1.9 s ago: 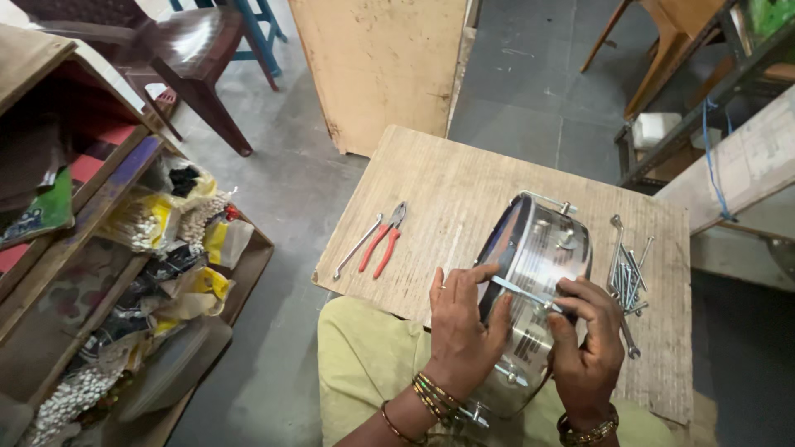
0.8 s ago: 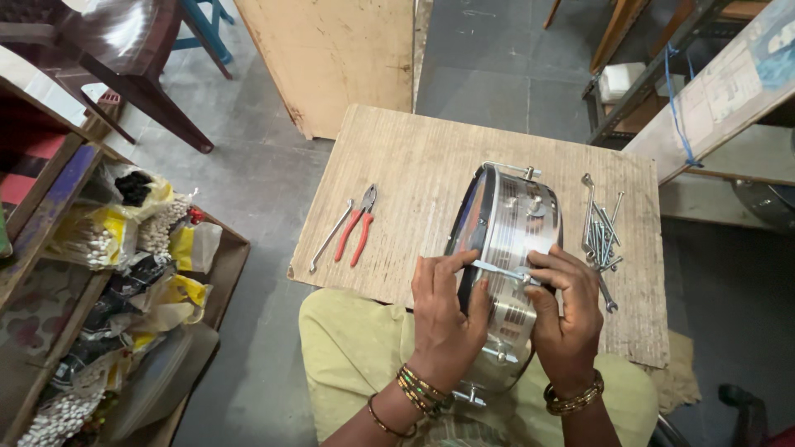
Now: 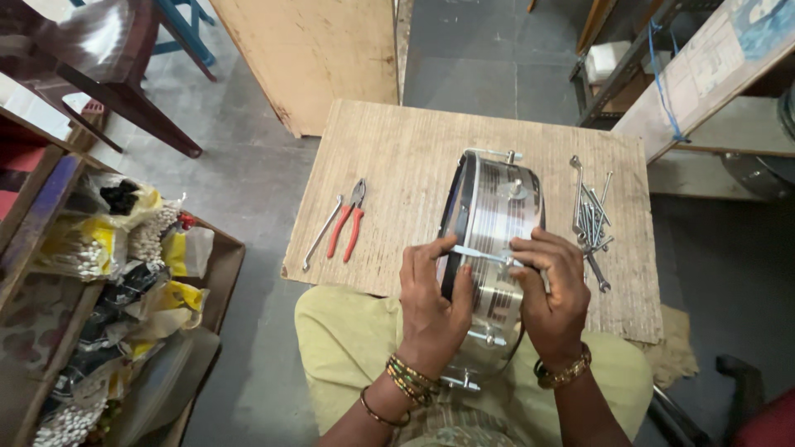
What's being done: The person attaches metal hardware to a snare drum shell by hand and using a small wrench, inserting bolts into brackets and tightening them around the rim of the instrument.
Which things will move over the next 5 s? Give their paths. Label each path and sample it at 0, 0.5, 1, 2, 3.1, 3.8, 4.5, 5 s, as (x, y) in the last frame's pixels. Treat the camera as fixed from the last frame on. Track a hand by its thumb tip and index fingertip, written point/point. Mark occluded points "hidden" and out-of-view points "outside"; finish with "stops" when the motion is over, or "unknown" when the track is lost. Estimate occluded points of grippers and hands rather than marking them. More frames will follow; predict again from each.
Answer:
steel hook bolt with nut: (584, 289) (584, 289) (584, 289) (584, 289) (584, 289) (585, 267) (588, 224) (541, 210)
steel hook bolt with nut: (483, 255) (482, 258) (486, 249) (482, 239) (470, 292) (479, 299) (492, 305) (490, 311)
left hand: (463, 269)/(451, 238) (465, 269)/(452, 236) (465, 262)/(458, 226) (459, 254)/(451, 219) (459, 266)/(432, 225) (462, 272)/(447, 233) (464, 276)/(448, 229) (473, 283)/(450, 231)
right hand: (517, 264)/(517, 262) (510, 274)/(518, 261) (506, 313)/(519, 295) (502, 317)/(502, 312) (617, 289)/(617, 282) (581, 276)/(582, 272) (617, 228)/(624, 208) (543, 211)/(550, 181)

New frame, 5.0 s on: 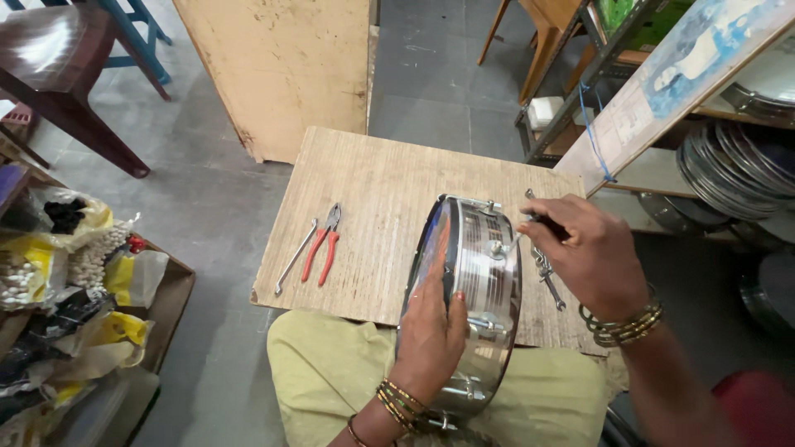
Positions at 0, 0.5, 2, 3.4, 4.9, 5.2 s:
steel hook bolt with nut: (522, 228) (508, 229) (473, 246) (471, 246) (481, 252) (475, 254)
steel hook bolt with nut: (476, 323) (472, 322) (474, 331) (474, 329) (489, 336) (486, 339)
left hand: (459, 296)/(438, 248) (452, 297)/(432, 249) (460, 277)/(435, 222) (452, 274)/(428, 231) (468, 278)/(441, 231) (465, 283)/(433, 233)
right hand: (523, 229)/(529, 203) (524, 218)/(525, 204) (491, 261)/(498, 242) (501, 256)/(497, 250) (512, 250)/(505, 248) (506, 260)/(503, 250)

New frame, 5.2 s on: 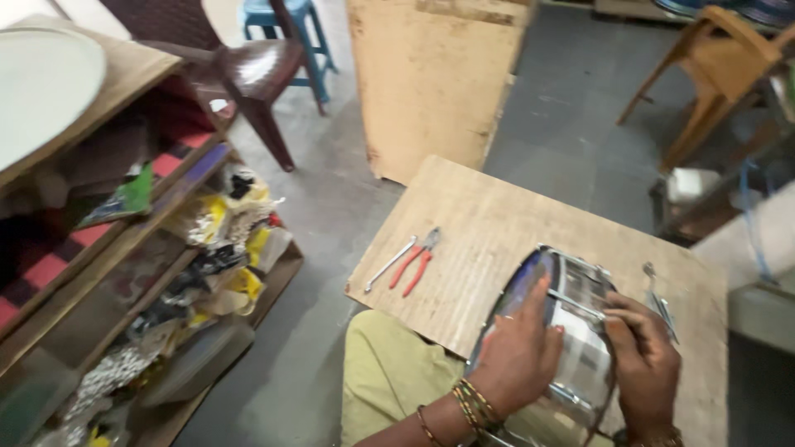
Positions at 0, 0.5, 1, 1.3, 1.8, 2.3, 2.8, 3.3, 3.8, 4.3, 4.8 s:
steel hook bolt with nut: (578, 307) (583, 304) (593, 306) (592, 305) (588, 306) (594, 307) (591, 310) (596, 312) (596, 312) (587, 300) (559, 226)
steel hook bolt with nut: (571, 397) hidden hidden hidden hidden hidden hidden hidden hidden hidden (555, 296)
left hand: (560, 332)/(537, 273) (560, 338)/(538, 282) (563, 343)/(541, 289) (564, 345)/(543, 290) (562, 345)/(541, 289) (566, 346)/(544, 290) (568, 347)/(546, 289) (574, 347)/(552, 288) (570, 349)/(550, 292) (568, 360)/(550, 308) (536, 264)/(532, 222)
right hand: (613, 325)/(611, 313) (621, 323)/(623, 319) (622, 311)/(622, 303) (622, 314)/(622, 308) (618, 322)/(622, 312) (627, 318)/(626, 316) (620, 328)/(619, 322) (627, 326)/(627, 328) (619, 312)/(614, 311) (626, 316)/(621, 316) (634, 334)/(633, 332)

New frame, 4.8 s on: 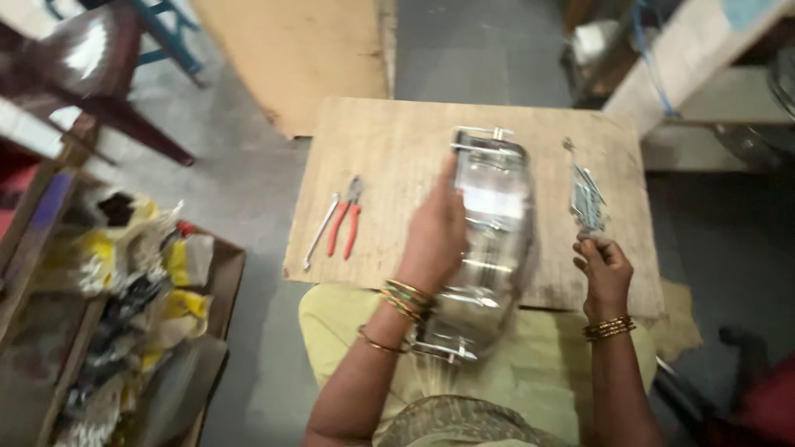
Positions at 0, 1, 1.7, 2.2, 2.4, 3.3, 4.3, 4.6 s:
open-ended steel wrench: hidden (620, 272) (622, 265) (585, 284) (600, 284) (609, 315) (560, 266) (555, 244)
steel hook bolt with nut: (478, 149) (499, 155) (484, 149) (470, 142) (473, 145) (492, 190) (487, 198) (487, 207)
steel hook bolt with nut: (484, 225) (486, 226) (484, 212) (485, 204) (489, 200) (505, 269) (498, 279) (500, 290)
left hand: (461, 194)/(451, 150) (482, 212)/(465, 165) (485, 197)/(472, 166) (482, 192)/(476, 168) (484, 193)/(483, 175) (507, 264)/(499, 263) (503, 280)/(492, 271) (504, 289)/(494, 283)
right hand: (586, 242)/(586, 240) (619, 281)/(625, 280) (625, 265)/(627, 263) (585, 292)/(582, 275) (602, 294)/(605, 285) (653, 323)/(664, 299) (571, 247)/(578, 236) (577, 206)/(579, 194)

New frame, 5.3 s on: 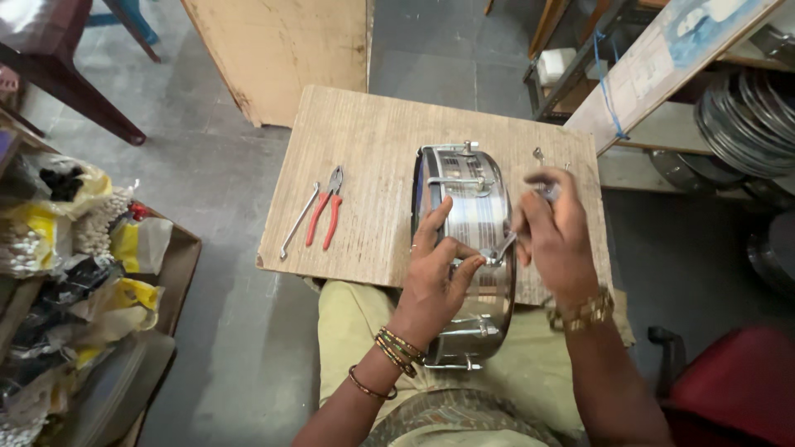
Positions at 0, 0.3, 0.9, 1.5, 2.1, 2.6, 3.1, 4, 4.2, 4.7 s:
open-ended steel wrench: (522, 225) (560, 249) (521, 229) (530, 270) (541, 281) (518, 221) (531, 291) (532, 285) (533, 227) (531, 286)
steel hook bolt with nut: (457, 183) (459, 180) (458, 180) (460, 178) (460, 177) (462, 180) (467, 180) (478, 179) stops
left hand: (480, 260)/(469, 256) (481, 259)/(468, 255) (477, 267)/(471, 253) (478, 267)/(472, 254) (477, 267)/(471, 255) (479, 268)/(472, 253) (487, 270)/(480, 259) (496, 271)/(489, 259) stops
right hand: (524, 193)/(526, 178) (564, 240)/(577, 226) (519, 208)/(519, 187) (531, 260)/(543, 248) (550, 279)/(565, 266) (521, 197)/(519, 173) (527, 288)/(536, 285) (527, 267)/(534, 264) (533, 210)/(535, 183) (532, 278)/(536, 276)

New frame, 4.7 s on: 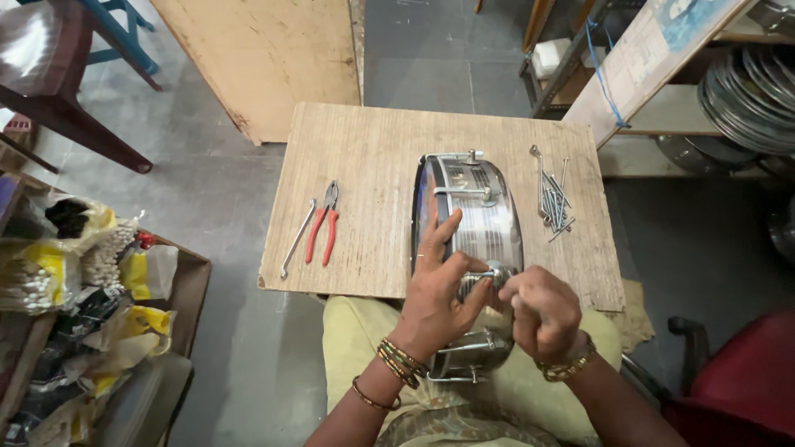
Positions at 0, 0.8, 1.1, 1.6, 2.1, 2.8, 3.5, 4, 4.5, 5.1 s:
open-ended steel wrench: (522, 296) (530, 293) (519, 241) (528, 293) (511, 232) (504, 238) (511, 248) (529, 296) (506, 235) (514, 242)
right hand: (523, 288)/(525, 286) (535, 291)/(546, 280) (517, 229)/(520, 198) (534, 291)/(542, 286) (511, 209)/(507, 182) (500, 214)/(495, 186) (508, 234)/(510, 207) (531, 287)/(543, 278) (502, 209)/(494, 186) (511, 222)/(509, 191)

